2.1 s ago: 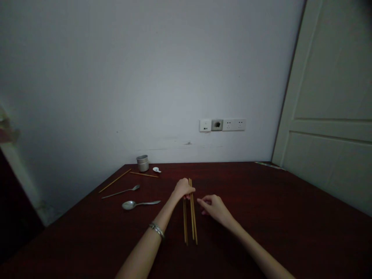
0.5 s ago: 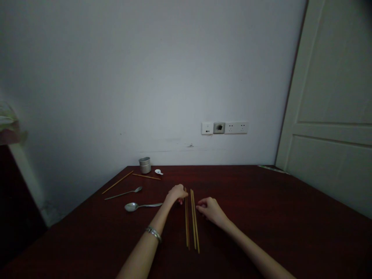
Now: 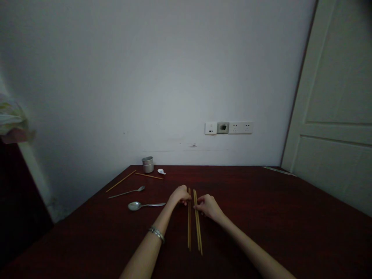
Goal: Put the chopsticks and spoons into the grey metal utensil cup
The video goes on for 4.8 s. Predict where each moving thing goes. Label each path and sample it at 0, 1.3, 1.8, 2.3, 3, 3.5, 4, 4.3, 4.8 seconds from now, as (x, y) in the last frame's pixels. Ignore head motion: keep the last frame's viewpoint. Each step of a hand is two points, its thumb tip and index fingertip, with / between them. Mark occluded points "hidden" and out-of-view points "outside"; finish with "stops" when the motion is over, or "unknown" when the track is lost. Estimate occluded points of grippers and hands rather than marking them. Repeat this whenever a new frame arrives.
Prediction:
single wooden chopstick: (121, 181) (121, 181) (123, 179) (124, 179) (115, 161) (154, 140) (200, 163) (201, 165) (203, 168)
single wooden chopstick: (149, 176) (149, 176) (149, 176) (148, 176) (155, 165) (191, 159) (204, 167) (203, 169) (204, 171)
right hand: (195, 206)/(196, 207) (167, 175)/(166, 175) (155, 175)/(153, 177) (154, 177)/(151, 179) (164, 170)/(162, 169) (191, 168)/(190, 159) (203, 175)/(203, 168) (203, 176)/(202, 169) (202, 176)/(202, 172)

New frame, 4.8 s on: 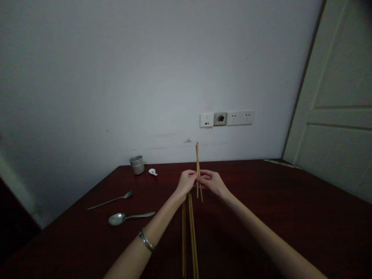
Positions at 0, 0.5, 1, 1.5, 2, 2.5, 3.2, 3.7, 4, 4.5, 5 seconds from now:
single wooden chopstick: (198, 170) (196, 172) (192, 181) (193, 184) (194, 189) (196, 192) (198, 204) (201, 225) (201, 229) stops
single wooden chopstick: (199, 173) (199, 176) (196, 184) (196, 186) (198, 192) (200, 196) (202, 209) (205, 229) (204, 232) stops
left hand: (199, 174)/(199, 175) (198, 175)/(199, 177) (194, 171)/(194, 173) (194, 173)/(193, 175) (196, 178)/(195, 180) (198, 181)/(196, 185) (200, 184)/(196, 191) (185, 175)/(184, 185) (183, 177)/(182, 185) (182, 178)/(181, 186) (181, 181)/(181, 187)
right hand: (196, 179)/(196, 173) (197, 179)/(197, 177) (194, 189)/(194, 187) (193, 188)/(192, 189) (194, 184)/(196, 186) (197, 188)/(199, 188) (197, 199)/(200, 198) (201, 221)/(202, 213) (201, 222)/(198, 218) (198, 216)/(200, 212) (200, 202)/(203, 207)

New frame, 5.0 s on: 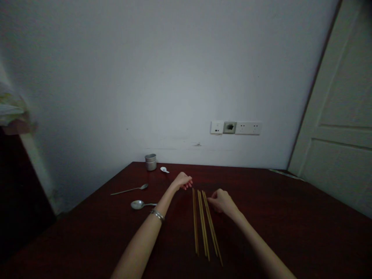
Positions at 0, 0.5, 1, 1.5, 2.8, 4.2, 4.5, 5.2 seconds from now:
long thin metal spoon: (130, 190) (130, 190) (130, 190) (130, 190) (132, 188) (207, 175) (207, 173) (211, 171)
left hand: (192, 178)/(192, 184) (195, 176)/(197, 180) (181, 170)/(182, 172) (134, 187)/(134, 187) (133, 189)/(136, 190) (210, 170)/(208, 171) (209, 167)/(207, 167) (213, 173)/(215, 173)
right hand: (210, 198)/(212, 202) (222, 191)/(223, 187) (223, 192)/(223, 188) (223, 192)/(223, 189) (223, 192)/(222, 189) (220, 186)/(218, 180) (209, 185)/(207, 181) (215, 184)/(215, 185)

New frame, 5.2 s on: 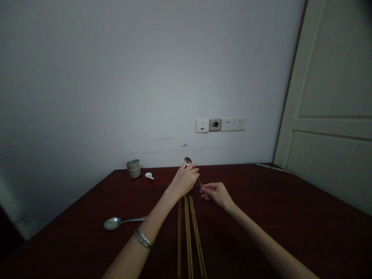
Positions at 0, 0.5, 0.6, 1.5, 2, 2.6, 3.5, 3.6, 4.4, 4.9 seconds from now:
long thin metal spoon: (195, 175) (197, 179) (201, 175) (206, 199) (206, 218) (204, 224) stops
left hand: (196, 178)/(199, 177) (199, 180)/(198, 183) (200, 180)/(200, 181) (195, 176)/(195, 183) (182, 177)/(182, 183) (180, 178)/(181, 187) (179, 180)/(180, 188) (179, 180)/(180, 188) (179, 182)/(180, 189) (178, 184)/(180, 190)
right hand: (200, 189)/(201, 190) (206, 180)/(205, 181) (206, 172)/(206, 173) (199, 176)/(201, 174) (195, 192)/(196, 188) (194, 202)/(195, 198) (194, 202)/(195, 198) (194, 201)/(195, 198) (194, 203)/(194, 198) (212, 186)/(211, 182)

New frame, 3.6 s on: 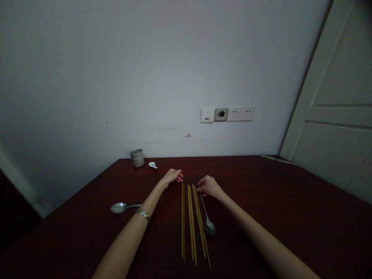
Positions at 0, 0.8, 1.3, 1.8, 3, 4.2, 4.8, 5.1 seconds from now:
metal tablespoon: (131, 206) (131, 206) (131, 206) (131, 206) (133, 206) (197, 167) (207, 174) (210, 177)
left hand: (182, 169)/(183, 177) (182, 171)/(183, 178) (181, 174)/(183, 179) (181, 174)/(183, 179) (134, 209)/(137, 208) (201, 167)/(198, 165) (211, 172)/(207, 171) (215, 175)/(211, 174)
right hand: (197, 190)/(198, 187) (196, 192)/(197, 187) (215, 176)/(214, 172) (220, 179)/(220, 176) (220, 180)/(220, 176) (220, 179)/(220, 176) (215, 160)/(212, 158) (211, 157)/(211, 156)

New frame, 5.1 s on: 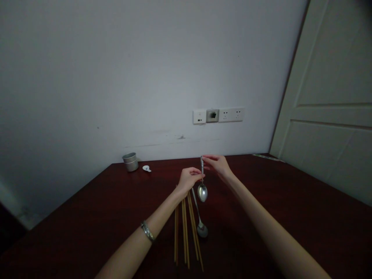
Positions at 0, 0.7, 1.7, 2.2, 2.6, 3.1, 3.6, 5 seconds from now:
metal tablespoon: (202, 178) (204, 194) (203, 202) (204, 203) (203, 204) (203, 207) stops
left hand: (206, 176)/(203, 175) (171, 163)/(173, 167) (161, 169)/(167, 172) (161, 170)/(167, 172) (161, 170)/(168, 172) (162, 170)/(168, 172) (162, 170)/(168, 172) (155, 170)/(158, 174)
right hand: (202, 158)/(203, 157) (199, 175)/(200, 174) (197, 190)/(199, 184) (199, 190)/(198, 186) (198, 192)/(197, 187) (197, 194)/(195, 187) (214, 178)/(216, 174) (215, 180)/(216, 175)

